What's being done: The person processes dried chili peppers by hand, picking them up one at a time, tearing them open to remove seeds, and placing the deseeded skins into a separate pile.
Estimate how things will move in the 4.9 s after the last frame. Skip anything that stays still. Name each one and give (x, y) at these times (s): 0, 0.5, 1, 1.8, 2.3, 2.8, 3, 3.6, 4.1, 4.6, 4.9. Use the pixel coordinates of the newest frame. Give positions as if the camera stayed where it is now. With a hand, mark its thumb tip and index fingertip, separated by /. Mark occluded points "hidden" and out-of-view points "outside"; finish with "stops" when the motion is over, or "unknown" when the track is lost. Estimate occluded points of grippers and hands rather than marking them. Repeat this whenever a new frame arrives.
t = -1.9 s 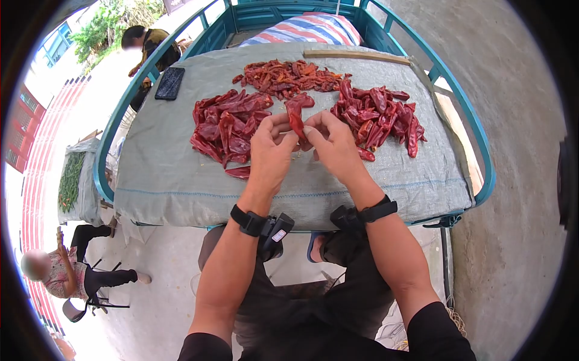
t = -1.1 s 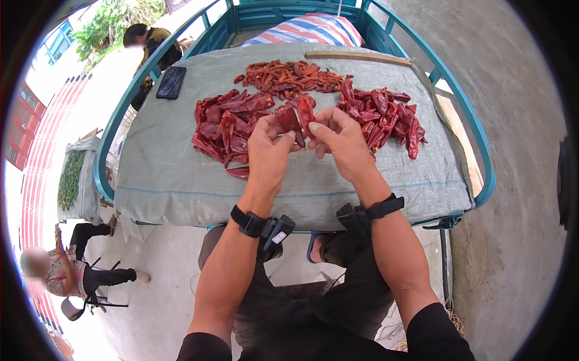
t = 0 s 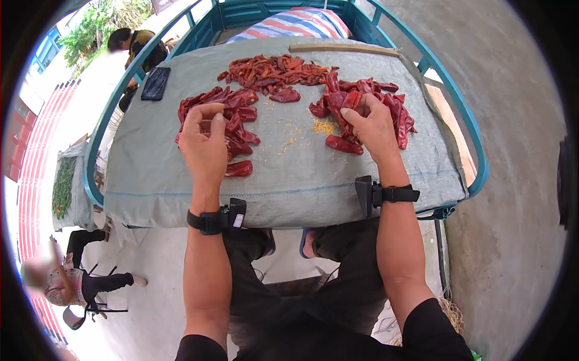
short broad dried red chili: (238, 169) (240, 171) (256, 156) (289, 106) (339, 112) hidden hidden hidden hidden hidden hidden
large dark red dried chili: hidden hidden hidden hidden hidden hidden hidden (272, 146) (273, 140) (283, 136) (284, 131)
small dried red chili: hidden hidden hidden hidden hidden hidden hidden (274, 120) (283, 116) (378, 107) hidden
left hand: (219, 115)/(220, 107) (236, 161)/(234, 150) (251, 159)/(248, 151) (251, 122)/(252, 117) (213, 132)/(214, 116) (241, 152)/(249, 129) (242, 144)/(248, 127) (272, 127)/(274, 119) (270, 126)/(262, 118) (279, 135)/(270, 115) (279, 129)/(267, 112)
right hand: (343, 112)/(352, 111) (341, 118)/(351, 108) (303, 136)/(308, 126) (293, 130)/(298, 124) (348, 121)/(357, 117) (335, 116)/(345, 114) (314, 127)/(321, 123) (284, 135)/(284, 128) (293, 126)/(295, 124) (367, 105)/(373, 104) (331, 109)/(335, 110)

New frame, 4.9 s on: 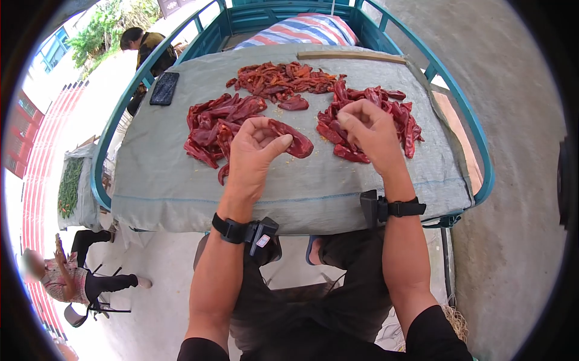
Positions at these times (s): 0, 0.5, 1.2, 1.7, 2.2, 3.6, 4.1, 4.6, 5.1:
large dark red dried chili: (292, 140) (297, 144) (318, 115) hidden hidden hidden hidden hidden hidden
handful of slender dried red chilies: hidden hidden hidden hidden hidden (251, 148) (280, 139) stops
left hand: (288, 138)/(275, 120) (294, 143)/(284, 123) (280, 127)/(275, 122) (204, 122)/(202, 117) (215, 140)/(215, 116) (210, 135)/(217, 124) (280, 144)/(274, 122) (271, 143)/(270, 122) (260, 137)/(256, 121)
right hand: (339, 119)/(343, 120) (305, 144)/(308, 140) (328, 122)/(333, 118) (389, 105)/(394, 107) (367, 108)/(370, 106) (262, 152)/(258, 140) (288, 145)/(286, 134) (293, 142)/(289, 122) (299, 143)/(293, 127)

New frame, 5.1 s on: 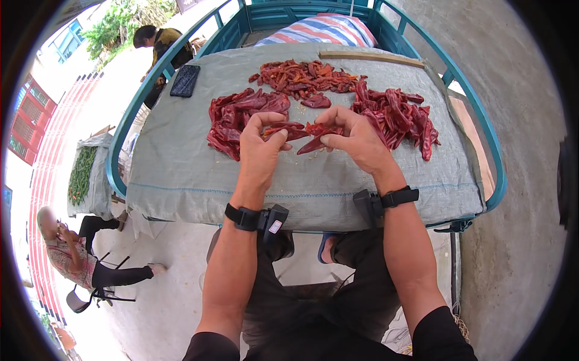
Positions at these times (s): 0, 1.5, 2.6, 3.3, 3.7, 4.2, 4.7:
handful of slender dried red chilies: (304, 134) (309, 134) (324, 126) (339, 123) (423, 99) (415, 107) hidden
left hand: (285, 131)/(282, 116) (302, 133)/(289, 128) (317, 137)/(311, 127) (322, 137)/(316, 124) (313, 133)/(309, 124) (311, 133)/(307, 127) (229, 119)/(227, 115)
right hand: (323, 140)/(319, 124) (313, 134)/(310, 118) (326, 125)/(327, 108) (337, 123)/(339, 108) (417, 98)/(423, 90) (413, 97)/(416, 98) (414, 99)/(412, 97)

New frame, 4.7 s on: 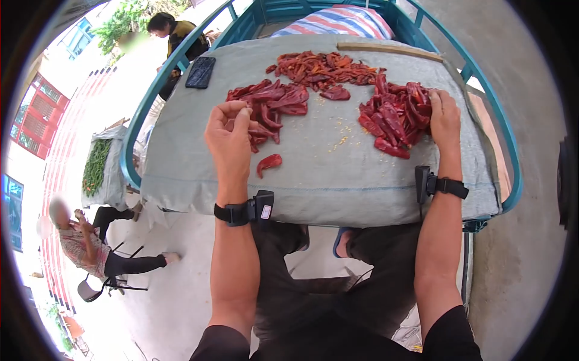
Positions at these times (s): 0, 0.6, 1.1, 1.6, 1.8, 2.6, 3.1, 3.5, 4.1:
small curved dried red chili: (269, 162) (275, 158) (310, 118) (315, 122) (318, 124) (333, 138) (332, 131) hidden hidden
left hand: (247, 111)/(244, 107) (272, 163)/(270, 151) (316, 124)/(308, 115) (322, 124)/(315, 116) (325, 130)/(318, 120) (322, 131)/(319, 127) (316, 121)/(319, 126) (305, 127)/(301, 120) (288, 109)/(290, 79)
right hand: (434, 93)/(432, 91) (435, 82)/(440, 75) (323, 132)/(323, 122) (326, 134)/(328, 128) (327, 135)/(329, 129) (333, 147)/(334, 137) (337, 139)/(339, 129) (397, 105)/(404, 99) (369, 116)/(372, 113)

